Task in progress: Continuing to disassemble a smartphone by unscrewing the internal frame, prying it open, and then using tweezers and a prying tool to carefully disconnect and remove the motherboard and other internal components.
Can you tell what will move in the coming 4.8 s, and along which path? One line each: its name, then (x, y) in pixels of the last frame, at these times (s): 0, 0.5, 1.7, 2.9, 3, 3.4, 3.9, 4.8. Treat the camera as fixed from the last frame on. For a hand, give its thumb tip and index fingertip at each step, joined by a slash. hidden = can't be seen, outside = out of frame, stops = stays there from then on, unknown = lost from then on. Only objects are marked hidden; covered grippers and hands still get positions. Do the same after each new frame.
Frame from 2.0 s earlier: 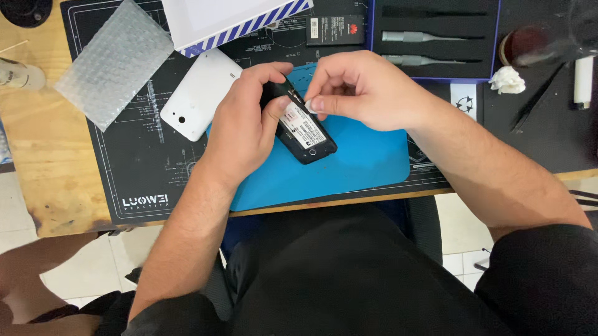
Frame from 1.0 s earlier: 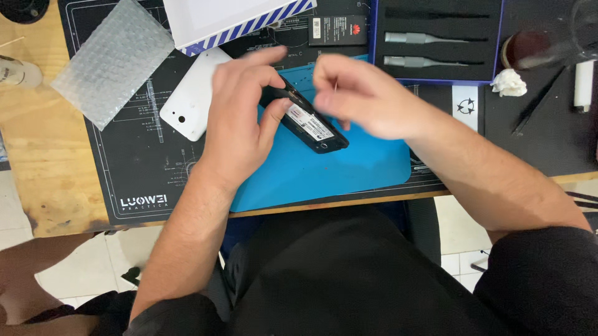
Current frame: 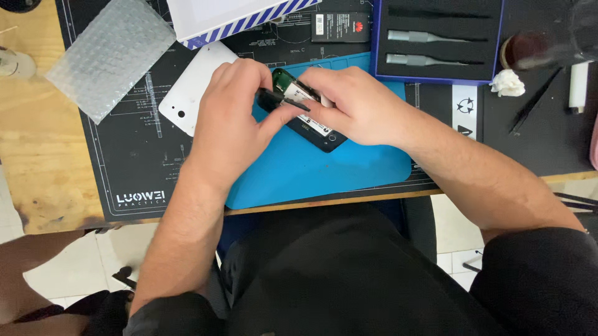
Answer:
black smartphone with inner frame: (303, 110) (303, 111) (304, 110) (306, 86) (309, 89) (310, 112) (306, 123) (304, 140)
white plastic prying pick: (325, 100) (323, 100) (331, 98) (365, 104) (371, 101) (365, 103) (365, 111) (360, 122)
left hand: (298, 108)/(266, 94) (285, 127)/(270, 100) (287, 128)/(282, 75) (304, 106)/(299, 59) (304, 107)/(302, 63) (315, 134)/(318, 53) (325, 134)/(324, 102) (315, 152)/(313, 127)
right hand: (304, 103)/(308, 104) (300, 105)/(312, 105) (305, 107)/(311, 101) (312, 89)/(324, 56) (310, 100)/(333, 70) (311, 127)/(325, 99) (314, 135)/(328, 116) (310, 151)/(318, 121)

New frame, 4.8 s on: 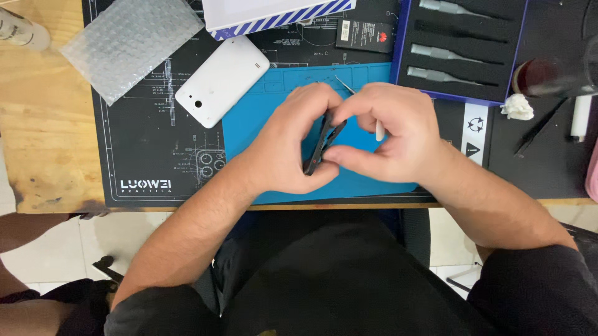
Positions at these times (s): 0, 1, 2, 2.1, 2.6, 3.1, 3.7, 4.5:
black smartphone with inner frame: (322, 142) (323, 151) (326, 152) (325, 152) (326, 152) stops
white plastic prying pick: (379, 130) (334, 155) hidden hidden hidden hidden hidden hidden
left hand: (332, 155)/(334, 130) (327, 163)/(338, 144) (328, 161)/(357, 139) (328, 163)/(353, 136) (331, 161)/(352, 140) (340, 162)/(355, 143) (336, 164)/(345, 145) (344, 165)/(350, 151)
right hand: (327, 153)/(337, 125) (344, 152)/(331, 146) (349, 145)/(332, 151) (346, 149)/(330, 151) (348, 144)/(330, 150) (332, 155)/(329, 159) (356, 151)/(333, 156) (356, 159)/(332, 167)

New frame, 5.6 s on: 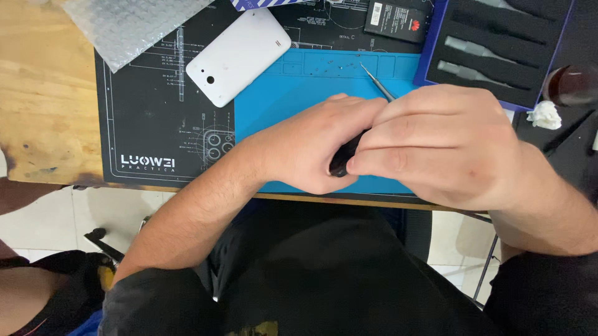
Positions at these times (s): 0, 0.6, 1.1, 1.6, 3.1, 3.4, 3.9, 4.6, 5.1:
black smartphone with inner frame: (349, 149) (347, 152) (345, 155) (338, 148) (343, 157) (347, 157) (347, 166) (345, 148) (337, 108)
left hand: (363, 162)/(371, 151) (366, 166)/(392, 146) (363, 168)/(376, 151) (359, 164)/(379, 146) (354, 174)/(384, 150) (357, 175)/(381, 152) (349, 178)/(354, 162) (348, 165)/(384, 145) (346, 132)/(358, 109)
right hand: (378, 154)/(357, 162) (371, 156)/(350, 163) (374, 142)/(360, 170) (362, 148)/(346, 158) (382, 148)/(381, 155) (385, 155)/(391, 165) (370, 166)/(389, 173) (372, 141)/(391, 142) (367, 142)/(372, 133)

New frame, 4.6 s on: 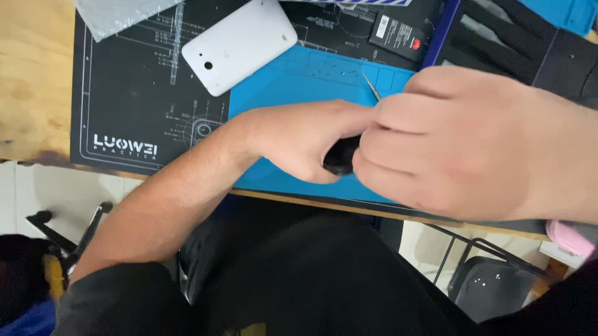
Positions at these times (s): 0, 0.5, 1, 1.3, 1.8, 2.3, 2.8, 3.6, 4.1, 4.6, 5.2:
black smartphone with inner frame: (344, 152) (344, 111) (322, 110) (323, 99) (324, 106) (320, 95) (316, 103) (317, 104) (318, 103) (320, 100) (324, 99)
white plastic prying pick: hidden (374, 147) (346, 90) (340, 65) (343, 58) (344, 58) (309, 128) (334, 120) (306, 138) hidden hidden
left hand: (345, 169)/(383, 153) (349, 137)/(366, 115) (318, 134)/(373, 67) (326, 30)/(353, 74) (337, 99)/(364, 70) (324, 92)/(330, 72) (347, 86)/(342, 82) (350, 89)/(342, 84) (358, 77)/(338, 83) (353, 77)/(348, 86) (357, 85)/(338, 82)
right hand: (379, 149)/(395, 152) (376, 150)/(380, 141) (367, 79)/(353, 99) (359, 53)/(346, 75) (365, 44)/(349, 66) (366, 46)/(350, 48) (331, 129)/(320, 128) (342, 127)/(342, 132) (324, 128)/(308, 131) (335, 104)/(303, 121) (332, 116)/(301, 133)

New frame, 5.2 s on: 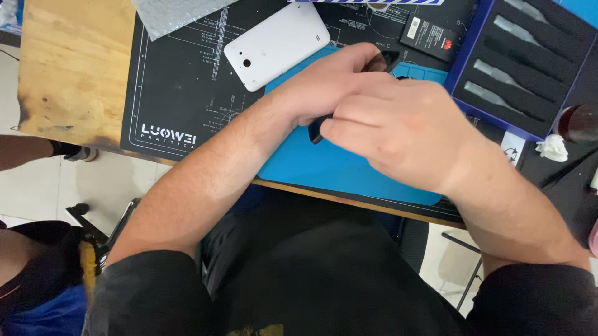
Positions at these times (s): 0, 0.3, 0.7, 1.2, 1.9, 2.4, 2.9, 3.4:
black smartphone with inner frame: (353, 98) (356, 99) (358, 96) (353, 97) (352, 99) (352, 96) (356, 86) (343, 71)
left hand: (386, 85)/(367, 82) (397, 86)/(370, 84) (400, 83)/(378, 86) (387, 85)/(373, 84) (388, 80)/(371, 81) (376, 79)/(368, 83) (410, 72)/(383, 78) (380, 27)/(358, 51)
right hand: (362, 113)/(331, 128) (353, 121)/(327, 140) (321, 149)/(353, 159) (353, 103)/(333, 116) (355, 106)/(337, 122) (324, 121)/(328, 132) (320, 145)/(347, 153) (377, 92)/(347, 107)

